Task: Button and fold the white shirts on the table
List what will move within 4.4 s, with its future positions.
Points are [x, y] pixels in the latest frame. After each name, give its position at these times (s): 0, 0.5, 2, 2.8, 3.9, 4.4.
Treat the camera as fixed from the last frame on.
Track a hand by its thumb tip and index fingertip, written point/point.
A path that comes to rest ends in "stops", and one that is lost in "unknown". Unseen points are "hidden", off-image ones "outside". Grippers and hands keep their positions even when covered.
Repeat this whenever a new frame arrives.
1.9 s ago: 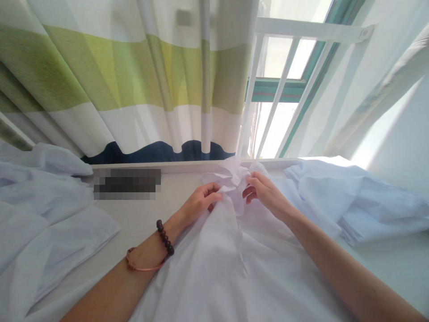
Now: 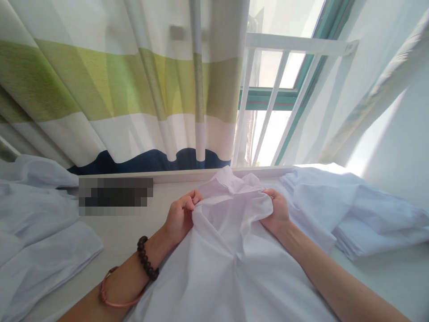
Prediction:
white button-up shirt: [233, 256] [236, 270] [236, 266] [235, 267] stops
left hand: [196, 209]/[193, 205] [223, 216]/[218, 209] [229, 222]/[222, 227] stops
right hand: [261, 195]/[262, 194] [238, 218]/[239, 213] [229, 224]/[233, 220] [230, 224]/[232, 218] [230, 226]/[231, 221] [229, 227]/[231, 224]

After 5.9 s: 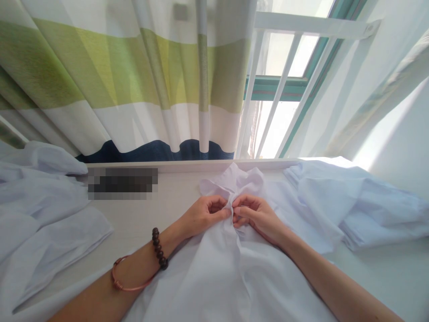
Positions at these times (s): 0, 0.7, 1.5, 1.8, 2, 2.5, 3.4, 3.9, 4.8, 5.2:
left hand: [233, 212]/[230, 214] [232, 210]/[229, 213] [230, 210]/[231, 199] [230, 211]/[235, 206] [229, 211]/[230, 210] [229, 210]/[231, 210] [227, 208]/[231, 212] [228, 207]/[231, 212] [226, 211]/[215, 219] [230, 207]/[222, 212]
right hand: [233, 210]/[233, 208] [234, 210]/[234, 209] [233, 211]/[234, 210] [233, 210]/[235, 209] [233, 210]/[234, 208] [233, 210]/[234, 207] [230, 209]/[236, 220] [235, 209]/[240, 219] [231, 209]/[240, 221] [235, 203]/[242, 217]

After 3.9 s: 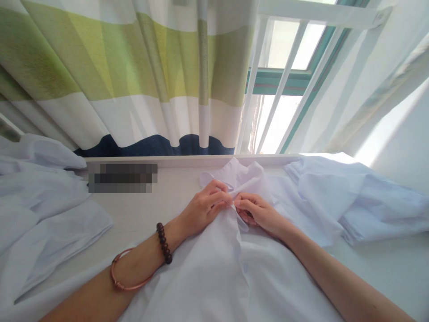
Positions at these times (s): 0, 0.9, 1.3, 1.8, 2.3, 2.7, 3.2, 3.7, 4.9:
white button-up shirt: [240, 250] [239, 251] [240, 250] [238, 249] [246, 250] [245, 254] [247, 256] [250, 263] [253, 264]
left hand: [228, 202]/[231, 207] [225, 206]/[215, 214] [230, 202]/[222, 207] [227, 200]/[224, 203] [222, 203]/[229, 202] [217, 207]/[226, 205] [228, 202]/[218, 199] [249, 252]/[245, 243] [243, 244]/[245, 245]
right hand: [235, 204]/[240, 213] [231, 203]/[239, 215] [234, 198]/[241, 211] [241, 236]/[261, 237] [283, 232]/[296, 240] [269, 208]/[267, 208] [263, 234]/[275, 236] [268, 253]/[268, 239] [252, 247]/[255, 257]

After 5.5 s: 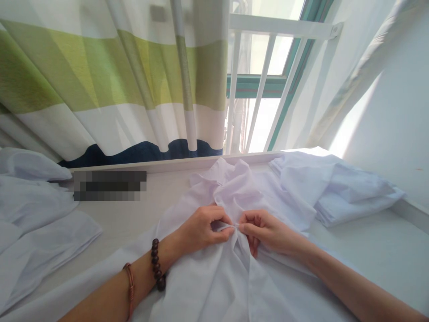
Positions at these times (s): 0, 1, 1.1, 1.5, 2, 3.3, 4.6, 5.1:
white button-up shirt: [239, 253] [237, 256] [236, 256] [236, 258] [230, 257] [215, 241] [220, 245] [220, 246]
left hand: [230, 230]/[229, 233] [226, 232]/[230, 237] [224, 234]/[220, 243] [220, 230]/[205, 230] [217, 224]/[209, 218] [195, 223]/[204, 213] [212, 230]/[218, 224] [213, 229]/[210, 217]
right hand: [237, 227]/[243, 237] [241, 232]/[247, 242] [248, 238]/[255, 247] [246, 224]/[264, 235] [230, 206]/[237, 214] unknown

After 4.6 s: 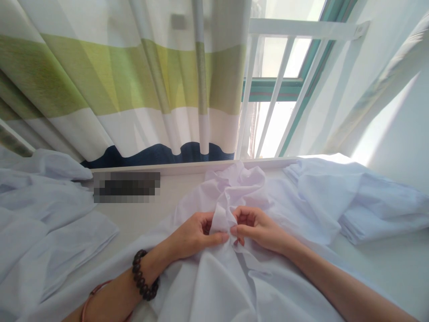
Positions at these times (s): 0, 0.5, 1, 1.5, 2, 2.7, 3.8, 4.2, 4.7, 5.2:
left hand: [231, 239]/[235, 233] [231, 239]/[227, 225] [231, 236]/[228, 227] [230, 235]/[227, 230] [230, 237]/[228, 232] stops

